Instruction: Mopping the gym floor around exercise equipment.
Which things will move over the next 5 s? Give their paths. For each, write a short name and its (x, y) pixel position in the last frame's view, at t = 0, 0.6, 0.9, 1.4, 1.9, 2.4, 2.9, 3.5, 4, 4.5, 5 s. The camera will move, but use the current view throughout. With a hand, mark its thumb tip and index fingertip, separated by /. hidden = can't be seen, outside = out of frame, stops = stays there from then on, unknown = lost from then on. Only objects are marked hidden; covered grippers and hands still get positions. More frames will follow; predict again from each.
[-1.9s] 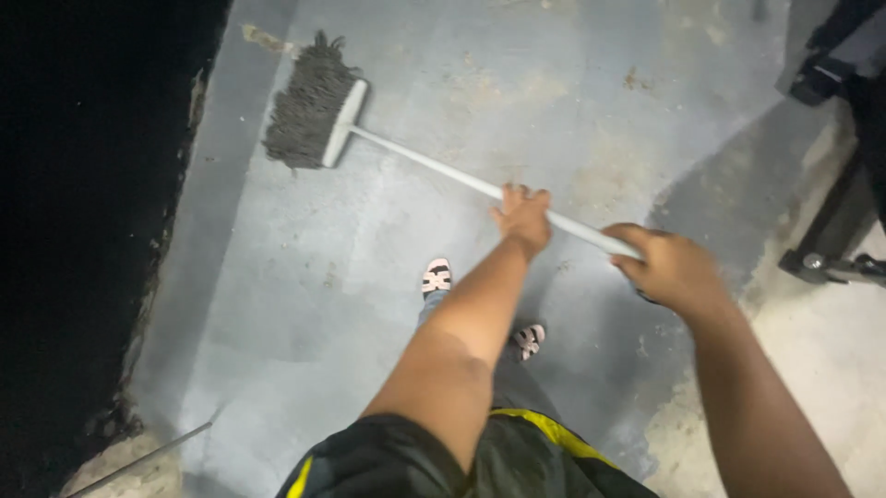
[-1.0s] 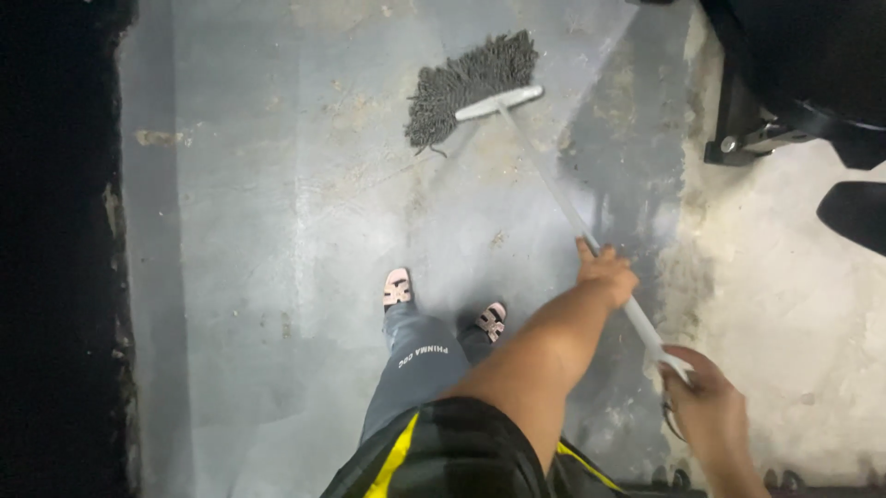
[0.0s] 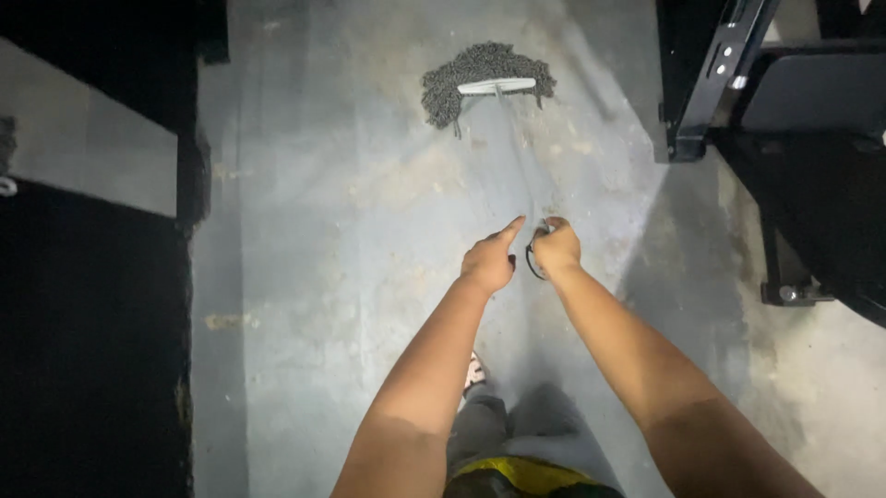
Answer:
grey string mop with long handle: (511, 129) outside outside outside outside outside outside outside outside outside outside
left hand: (508, 260)/(522, 218) (500, 100)/(504, 48) (517, 1)/outside outside outside outside outside outside outside outside outside
right hand: (538, 232)/(548, 222) (543, 65)/(544, 75) outside outside outside outside outside outside outside outside outside

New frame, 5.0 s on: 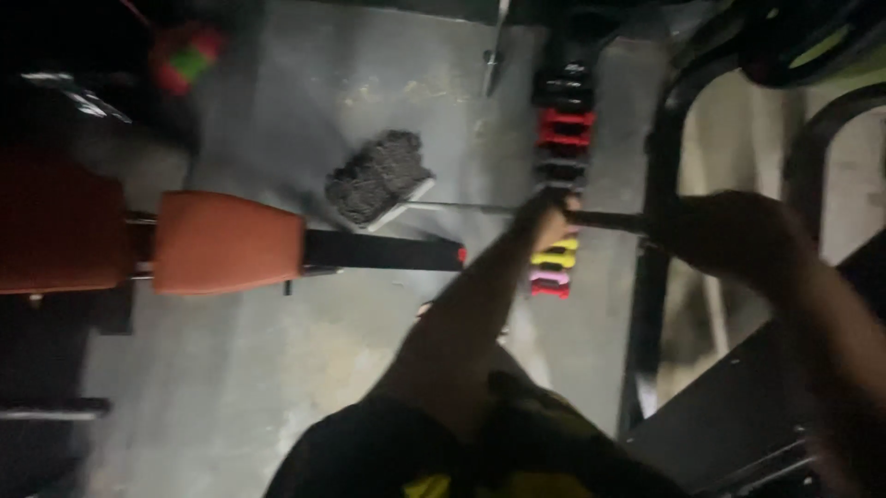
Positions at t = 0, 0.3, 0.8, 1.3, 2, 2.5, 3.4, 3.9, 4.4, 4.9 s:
grey string mop with long handle: (468, 208) (475, 158) (490, 185) (492, 183) (420, 97) (369, 32) (329, 20) (347, 66) (416, 167) (376, 174)
left hand: (575, 215)/(574, 221) (563, 172)/(552, 167) (578, 250)/(570, 229) (584, 239)/(581, 228) (524, 138)/(521, 125) (450, 49)/(447, 41) (412, 96)/(416, 62) (437, 164)/(448, 135) (542, 236)/(541, 225) (511, 228)/(506, 213)
right hand: (667, 246)/(670, 235) (646, 212)/(655, 191) (644, 289)/(651, 270) (660, 268)/(641, 243) (567, 138)/(571, 119) (493, 9)/(494, 8) (434, 92)/(433, 81) (448, 163)/(449, 151) (559, 257)/(543, 235) (530, 242)/(515, 222)

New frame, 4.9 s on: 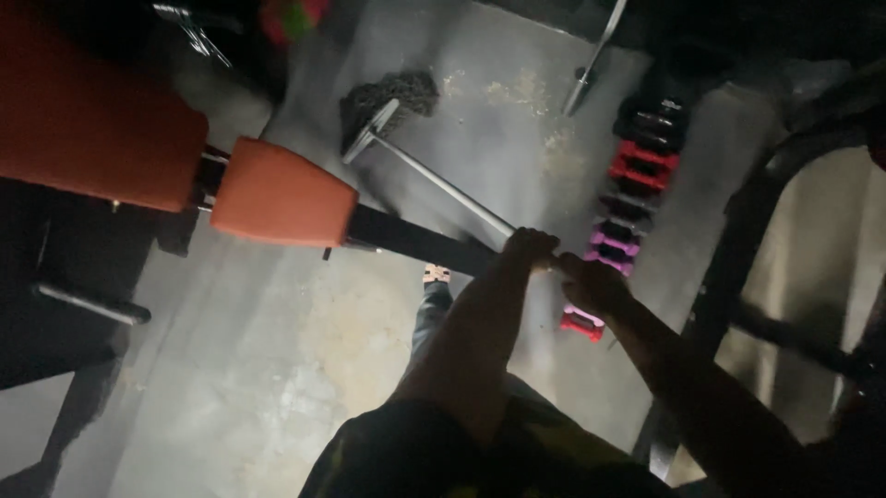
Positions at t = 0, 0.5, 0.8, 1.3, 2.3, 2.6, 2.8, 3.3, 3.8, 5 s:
grey string mop with long handle: (432, 177) (336, 86) (334, 84) (452, 177) (463, 127) (426, 61) (419, 43) (437, 131) (429, 265) (462, 51)
left hand: (552, 266)/(552, 249) (427, 163)/(431, 153) (429, 164)/(427, 147) (579, 274)/(581, 258) (501, 252)/(498, 253) (427, 178)/(448, 163) (414, 183)/(439, 146) (433, 274)/(465, 224) (450, 394)/(466, 384) (454, 163)/(463, 143)
right hand: (566, 287)/(557, 262) (438, 171)/(434, 157) (445, 175)/(443, 160) (599, 298)/(588, 270) (493, 278)/(501, 272) (445, 182)/(454, 187) (440, 157)/(451, 163) (486, 279)/(503, 274) (434, 459)/(456, 443) (450, 163)/(458, 170)

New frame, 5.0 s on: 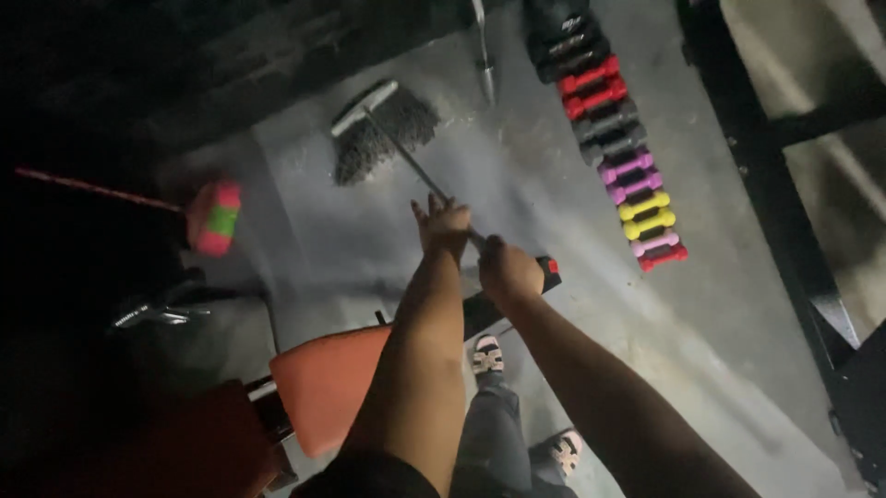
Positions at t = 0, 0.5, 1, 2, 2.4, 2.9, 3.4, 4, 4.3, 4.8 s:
grey string mop with long handle: (408, 159) (429, 182) (599, 342) (661, 384) (634, 336) (639, 357) outside outside outside outside
left hand: (476, 249)/(466, 224) (515, 264)/(510, 242) (712, 432)/(714, 416) outside/(701, 494) (643, 425)/(657, 408) (649, 445)/(668, 428) outside outside outside outside
right hand: (485, 260)/(493, 257) (535, 296)/(536, 277) outside outside outside outside outside outside outside outside

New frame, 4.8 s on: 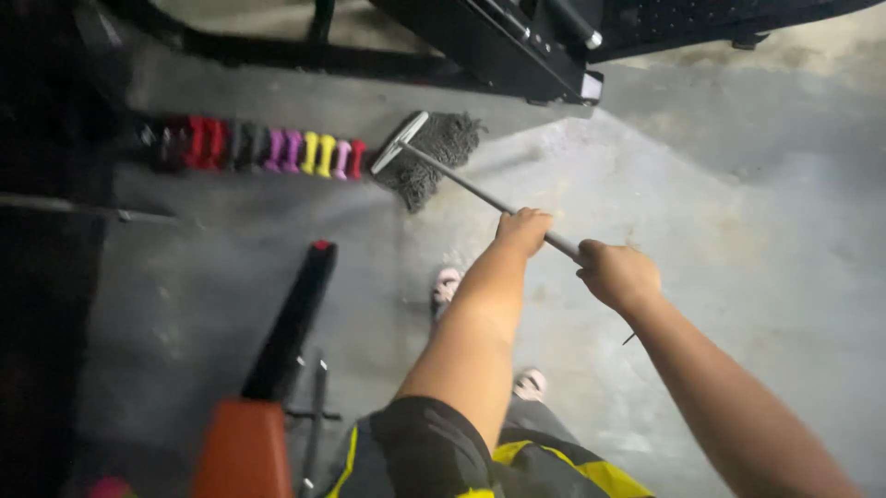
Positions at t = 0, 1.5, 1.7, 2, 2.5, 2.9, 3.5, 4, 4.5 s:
grey string mop with long handle: (460, 180) (555, 124) (636, 133) (731, 160) (678, 147) (552, 116) (523, 111) (633, 197) (812, 223)
left hand: (537, 237)/(547, 234) (673, 190)/(669, 165) (779, 202)/(772, 173) outside (858, 199)/(853, 188) (646, 184)/(645, 172) (595, 175)/(594, 158) (722, 278)/(724, 257) outside
right hand: (580, 277)/(583, 261) (780, 183)/(767, 173) outside unknown

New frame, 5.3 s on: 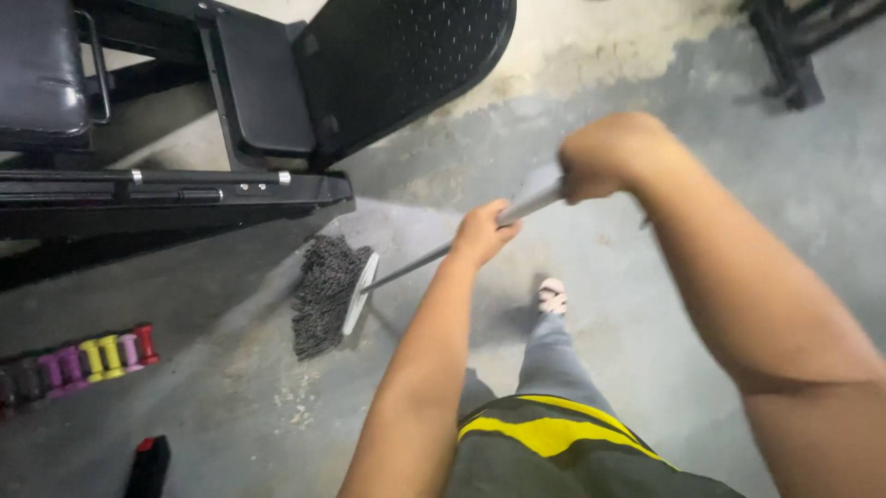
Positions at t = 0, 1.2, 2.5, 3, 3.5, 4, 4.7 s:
grey string mop with long handle: (419, 263) (509, 332) (658, 261) (525, 306) (426, 344) (532, 291) (721, 116)
left hand: (519, 223)/(507, 218) (555, 293)/(517, 266) (781, 214)/(755, 200) (636, 260)/(608, 246) (566, 328)/(517, 322) (653, 235)/(608, 216) outside/(885, 59)
right hand: (576, 201)/(585, 189) (606, 277)/(597, 272) (866, 211)/(851, 196) (677, 255)/(672, 241) (522, 294)/(514, 278) (653, 197)/(642, 183) outside

